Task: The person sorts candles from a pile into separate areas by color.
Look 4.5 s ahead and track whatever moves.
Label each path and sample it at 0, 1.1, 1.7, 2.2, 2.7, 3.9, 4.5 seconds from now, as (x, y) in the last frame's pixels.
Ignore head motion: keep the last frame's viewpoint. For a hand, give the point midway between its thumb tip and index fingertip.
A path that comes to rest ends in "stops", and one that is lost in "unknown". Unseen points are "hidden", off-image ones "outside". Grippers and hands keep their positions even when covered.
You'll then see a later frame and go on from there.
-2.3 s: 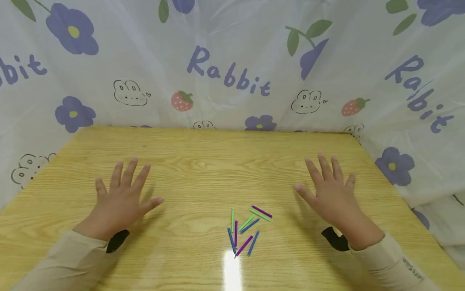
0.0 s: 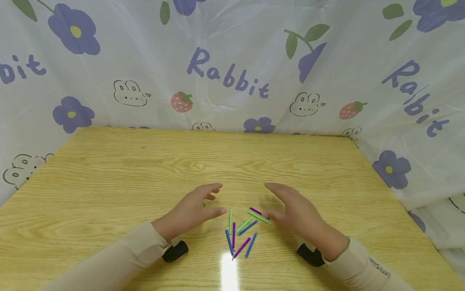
left hand: (218, 194) (225, 205) (229, 211) (229, 213) (228, 214) (223, 219) (221, 219)
right hand: (258, 197) (254, 210) (254, 215) (255, 218) stops

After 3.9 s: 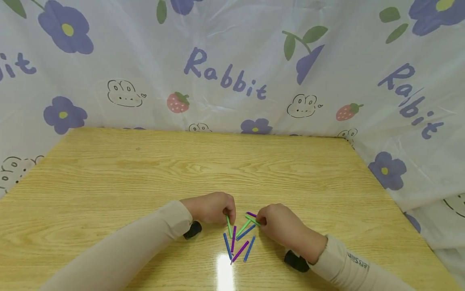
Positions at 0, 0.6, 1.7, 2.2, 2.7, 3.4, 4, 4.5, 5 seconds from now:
green candle: (254, 220) (255, 218) (253, 185) (244, 172) (235, 162) (232, 158) stops
right hand: (253, 224) (255, 221) (252, 187) (243, 175) (234, 165) (230, 160) stops

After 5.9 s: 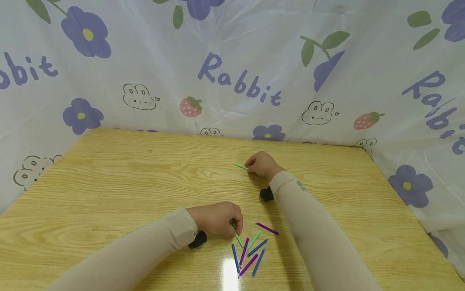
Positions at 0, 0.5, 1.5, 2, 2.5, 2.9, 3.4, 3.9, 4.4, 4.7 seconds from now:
green candle: (238, 237) (238, 237) (238, 237) (239, 236) (241, 236) (238, 232) (233, 221) (230, 213) (228, 207) (228, 203)
left hand: (227, 232) (227, 232) (227, 232) (228, 232) (229, 232) (227, 228) (222, 219) (219, 211) (217, 205) (217, 201)
right hand: (240, 167) (245, 163) (245, 186) (248, 202) (252, 215) (251, 226) (250, 230) (248, 235) stops

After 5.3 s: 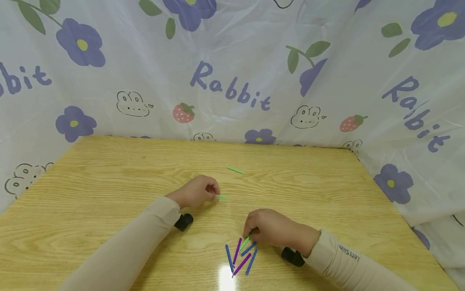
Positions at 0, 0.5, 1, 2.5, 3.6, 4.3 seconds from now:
green candle: (222, 196) (224, 188) (225, 178) (234, 174) stops
left hand: (212, 196) (213, 186) (216, 178) (222, 173) (224, 173) (227, 169)

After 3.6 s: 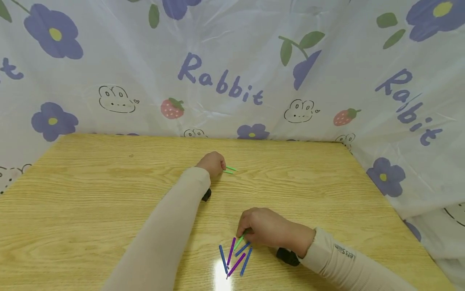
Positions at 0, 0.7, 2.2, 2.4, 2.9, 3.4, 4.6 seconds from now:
left hand: (216, 170) (219, 167) (219, 205) (220, 214) (221, 236) (216, 249) (214, 252)

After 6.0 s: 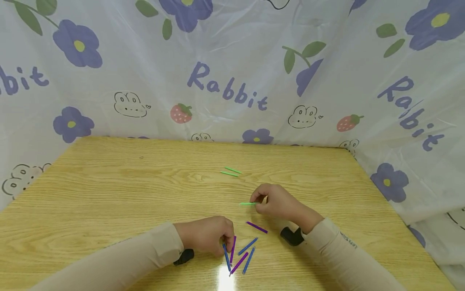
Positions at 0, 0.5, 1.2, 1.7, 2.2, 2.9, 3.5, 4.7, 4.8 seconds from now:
green candle: (248, 204) (245, 196) (239, 187) (236, 180) (233, 174) stops
right hand: (248, 204) (245, 196) (239, 187) (235, 180) (233, 175) (230, 175) stops

